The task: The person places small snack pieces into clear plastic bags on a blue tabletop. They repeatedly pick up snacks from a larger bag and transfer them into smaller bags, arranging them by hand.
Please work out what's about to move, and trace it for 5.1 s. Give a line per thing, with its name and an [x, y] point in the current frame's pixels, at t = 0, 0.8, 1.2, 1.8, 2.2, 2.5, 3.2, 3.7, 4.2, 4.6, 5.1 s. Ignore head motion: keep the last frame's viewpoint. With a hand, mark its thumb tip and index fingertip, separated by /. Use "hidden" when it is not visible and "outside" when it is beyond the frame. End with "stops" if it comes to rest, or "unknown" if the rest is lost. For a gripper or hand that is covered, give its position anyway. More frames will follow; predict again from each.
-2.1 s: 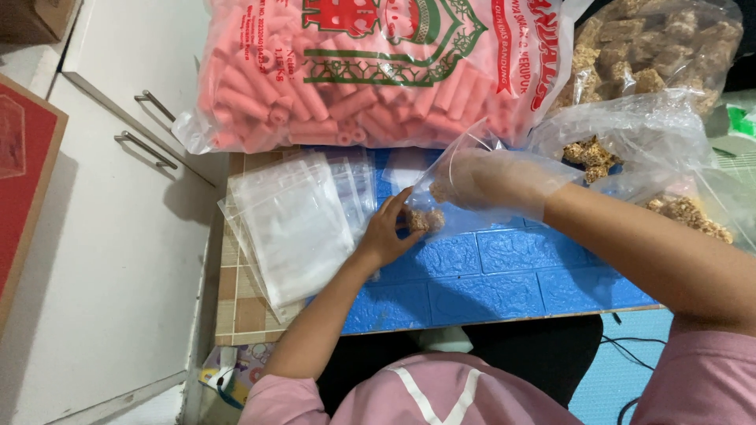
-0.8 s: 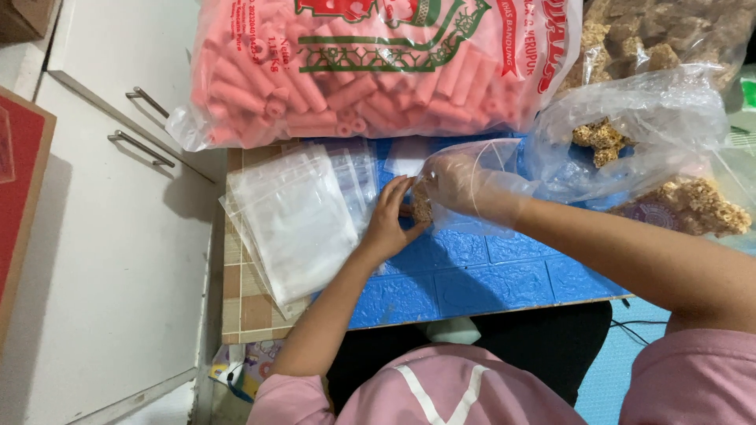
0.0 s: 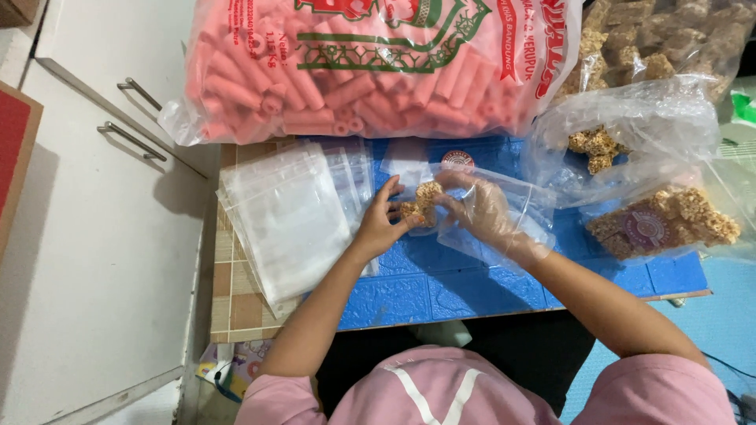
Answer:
golden puffed rice snack piece: [428, 195] [427, 199] [422, 198] [419, 199] [416, 196] [416, 196] stops
left hand: [421, 221]/[394, 177] [425, 228]/[402, 177] [426, 228]/[402, 177] [425, 231]/[400, 177] [425, 230]/[398, 175] [428, 231]/[399, 175] [429, 233]/[403, 177] [430, 229]/[396, 167] [425, 243]/[416, 179] [419, 243]/[416, 182] [414, 240]/[416, 185]
right hand: [430, 195]/[435, 185] [427, 204]/[432, 192] [424, 203]/[429, 188] [422, 209]/[428, 189] [424, 203]/[424, 188] [424, 201]/[425, 186] [416, 211]/[422, 187] [418, 211]/[417, 186] [419, 205]/[416, 184] [422, 205]/[414, 188] [427, 204]/[414, 188]

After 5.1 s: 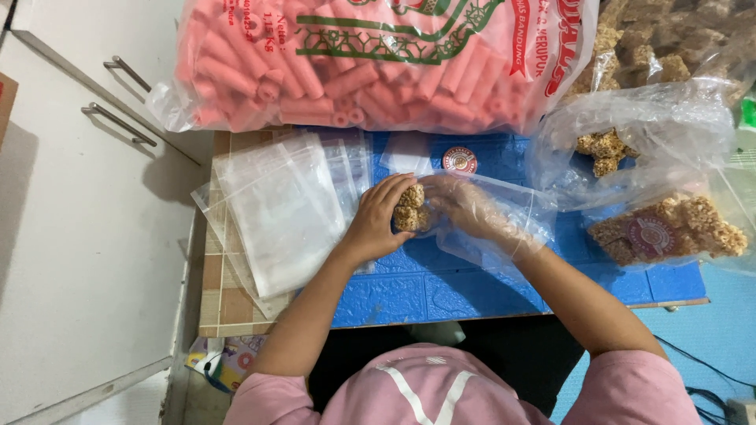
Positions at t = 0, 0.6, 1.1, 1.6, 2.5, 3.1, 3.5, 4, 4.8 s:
small clear zip bag with snacks: [475, 215] [479, 215] [478, 214] [478, 213] [467, 192] [466, 187] stops
golden puffed rice snack piece: [411, 196] [413, 197] [409, 198] [408, 198] [393, 188] stops
left hand: [411, 238]/[417, 181] [410, 237]/[418, 185] [407, 236]/[416, 184] [405, 235]/[414, 184] [401, 225]/[396, 174] [395, 225]/[392, 170] stops
right hand: [427, 202]/[414, 184] [443, 213]/[424, 200] [453, 237]/[431, 216] [448, 234]/[427, 209] [554, 200]/[525, 174] [570, 160]/[572, 135] [575, 150]/[575, 149] [571, 139]/[578, 145] [594, 148]/[602, 135]

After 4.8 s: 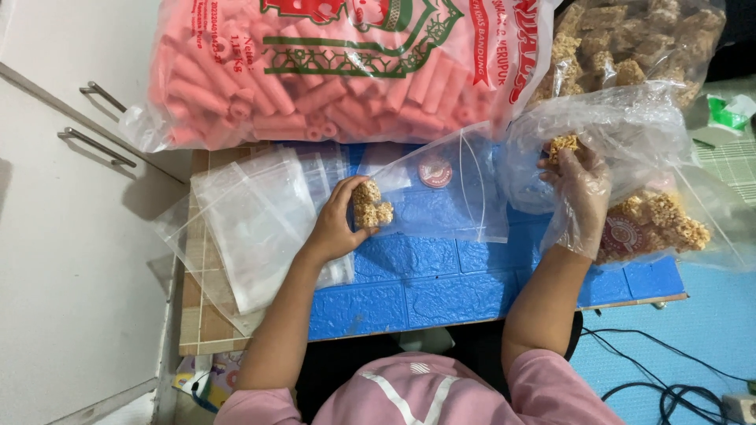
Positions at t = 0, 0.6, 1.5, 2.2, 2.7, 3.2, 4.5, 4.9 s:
small clear zip bag with snacks: [439, 189] [440, 190] [438, 190] [441, 195] [441, 198] [443, 205] [448, 217] [447, 217]
golden puffed rice snack piece: [563, 148] [560, 174] [480, 182] [419, 198] [403, 188] [393, 188] stops
left hand: [375, 232]/[367, 178] [380, 230]/[368, 180] [382, 229]/[369, 180] [378, 230]/[375, 181] [375, 230]/[375, 182] [376, 233]/[375, 184] [378, 233]/[385, 188] [378, 234]/[386, 189]
right hand: [564, 150]/[570, 137] [559, 182]/[575, 159] [479, 195]/[479, 170] [419, 209]/[423, 192] [402, 198]/[407, 178] [391, 195]/[405, 182] [403, 201]/[405, 196] [402, 207]/[397, 200]

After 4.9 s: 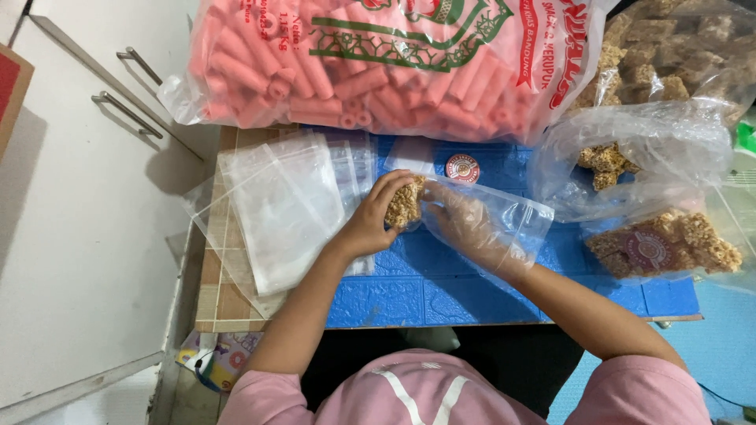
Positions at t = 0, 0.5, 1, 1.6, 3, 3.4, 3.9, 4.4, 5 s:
small clear zip bag with snacks: [471, 218] [470, 219] [471, 218] [476, 220] [473, 205] [467, 198] [464, 192] [463, 193] [458, 191]
left hand: [400, 229]/[413, 184] [410, 228]/[410, 171] [405, 216]/[395, 163] [408, 200]/[407, 175] [425, 249]/[417, 178] [422, 247]/[411, 177] [420, 246]/[407, 176] stops
right hand: [425, 205]/[422, 196] [423, 204]/[422, 194] [415, 214]/[420, 194] [418, 218]/[418, 195] [442, 217]/[429, 213] [491, 211]/[458, 194] [589, 192]/[578, 176] [569, 170]/[583, 147] [582, 138]/[579, 148]

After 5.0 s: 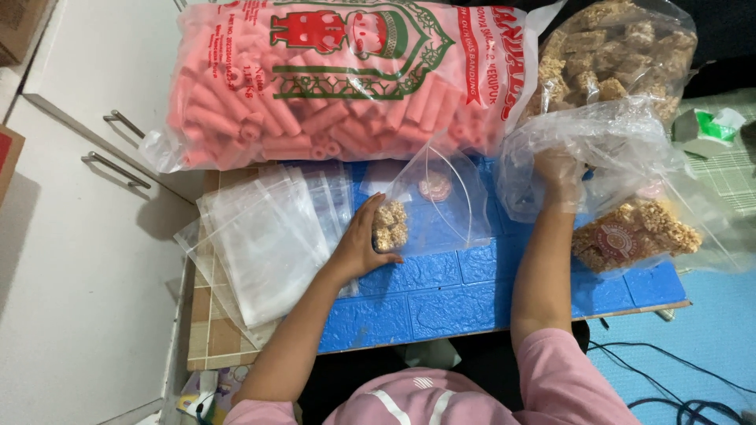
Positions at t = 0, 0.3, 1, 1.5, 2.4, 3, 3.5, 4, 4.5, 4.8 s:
golden puffed rice snack piece: hidden hidden hidden hidden hidden [553, 174] [503, 173] [495, 174] [467, 190] [446, 195]
right hand: [554, 144]/[554, 154] [556, 146]/[556, 154] [555, 148]/[560, 149] [530, 167]/[554, 156] [532, 168]/[555, 161] [543, 185]/[553, 160] [502, 188]/[507, 148] [486, 185]/[494, 155] [453, 208]/[450, 183] [451, 202]/[440, 183]

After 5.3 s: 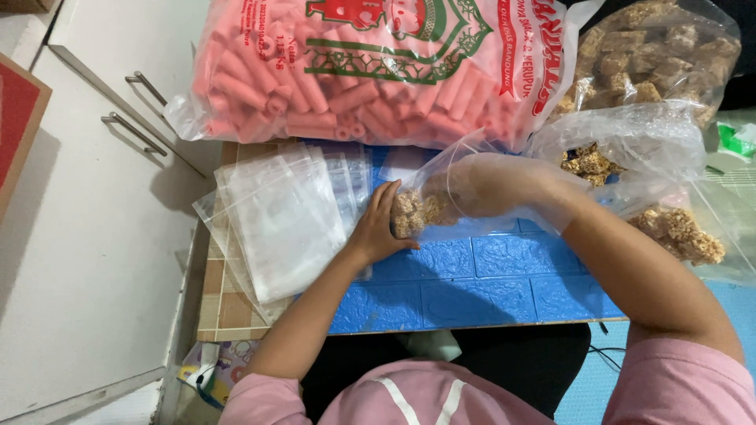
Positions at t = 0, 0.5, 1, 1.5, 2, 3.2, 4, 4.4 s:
golden puffed rice snack piece: [432, 207] [416, 209] [412, 209] [411, 210] [411, 215] [411, 215] [413, 213] [415, 210]
left hand: [423, 247]/[400, 179] [424, 247]/[398, 179] [420, 248]/[399, 178] [421, 252]/[397, 178] [422, 256]/[400, 179] [425, 241]/[396, 216] stops
right hand: [464, 209]/[455, 195] [423, 219]/[408, 199] [416, 217]/[405, 195] [409, 212]/[398, 200] [409, 216]/[398, 212] [405, 208]/[410, 210] [435, 209]/[442, 207] [443, 191]/[443, 199]

